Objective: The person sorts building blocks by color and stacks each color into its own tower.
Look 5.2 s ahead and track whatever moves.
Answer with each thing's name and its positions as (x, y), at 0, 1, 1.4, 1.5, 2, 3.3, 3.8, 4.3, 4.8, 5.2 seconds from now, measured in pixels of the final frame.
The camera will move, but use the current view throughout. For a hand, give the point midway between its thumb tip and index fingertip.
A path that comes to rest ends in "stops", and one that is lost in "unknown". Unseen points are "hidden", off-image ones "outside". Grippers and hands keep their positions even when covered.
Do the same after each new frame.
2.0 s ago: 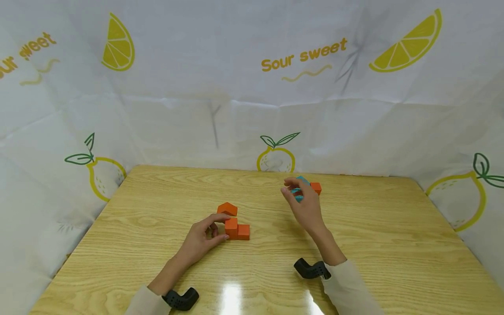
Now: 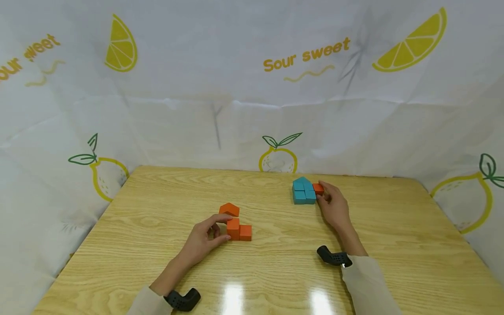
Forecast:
orange cube block: (318, 189) (322, 191) (324, 190) (324, 190) (321, 188) (285, 193) (267, 205) (255, 215) (247, 223) (245, 227)
right hand: (326, 189) (330, 191) (333, 190) (334, 190) (330, 187) (293, 195) (275, 206) (261, 217) (254, 225) (252, 227)

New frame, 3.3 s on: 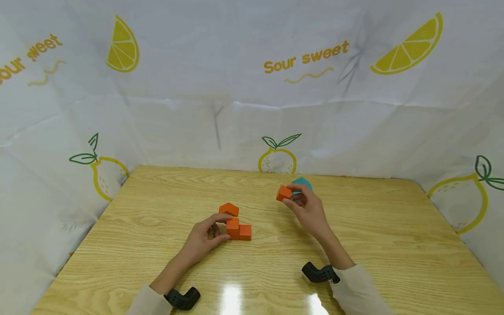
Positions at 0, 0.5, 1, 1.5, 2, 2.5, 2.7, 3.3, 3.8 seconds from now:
orange cube block: (284, 193) (266, 205) (254, 215) (247, 223) stops
right hand: (292, 195) (274, 206) (261, 216) (254, 225) (252, 227) (251, 228) (253, 224) (260, 212) unknown

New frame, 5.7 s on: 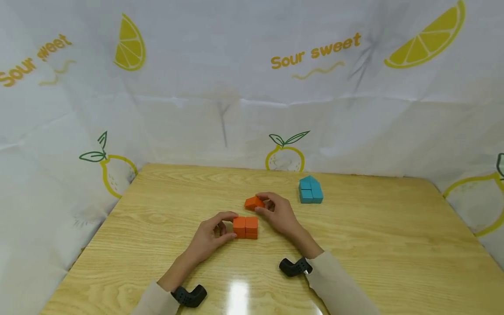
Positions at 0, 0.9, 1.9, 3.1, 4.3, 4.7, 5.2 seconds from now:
orange triangular block: (254, 203) (251, 204) (245, 217) stops
left hand: (241, 227) (241, 225) (240, 223) (240, 224) (246, 257) (282, 274) (307, 250)
right hand: (261, 204) (259, 205) (252, 219) (253, 221) (300, 206) (314, 206) (316, 203)

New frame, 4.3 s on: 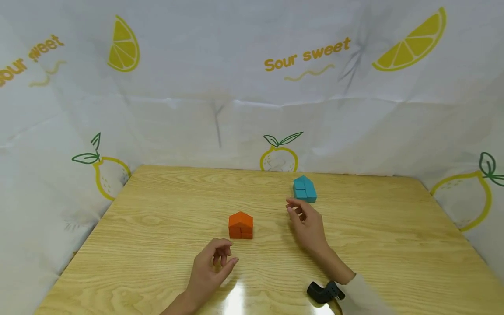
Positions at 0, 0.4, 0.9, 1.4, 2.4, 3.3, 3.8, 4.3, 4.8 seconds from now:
blue cube block: (301, 194) (301, 194) (301, 194) (300, 196) (299, 202) (298, 206) (297, 215) (291, 226) (288, 231)
left hand: (242, 256) (277, 271) (301, 248) (302, 223) (301, 208) (299, 207) (299, 215) (293, 228) (291, 232)
right hand: (294, 205) (308, 205) (309, 202) (306, 201) (309, 202) (306, 207) (306, 216) (300, 229) (297, 233)

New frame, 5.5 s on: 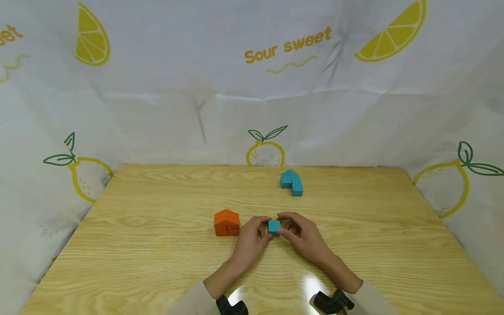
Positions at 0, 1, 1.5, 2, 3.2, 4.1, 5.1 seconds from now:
right hand: (284, 224) (305, 198) (307, 189) stops

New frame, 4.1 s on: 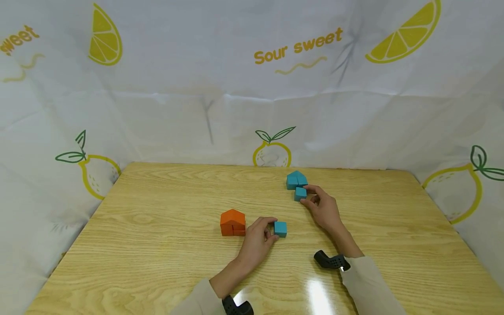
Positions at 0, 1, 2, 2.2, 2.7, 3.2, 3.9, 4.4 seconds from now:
blue cube block: (300, 194) (301, 192) (296, 205) (296, 209) (296, 219) (293, 225) stops
right hand: (309, 195) (310, 192) (306, 207) (306, 211) (305, 221) (302, 227) (300, 229) (300, 231)

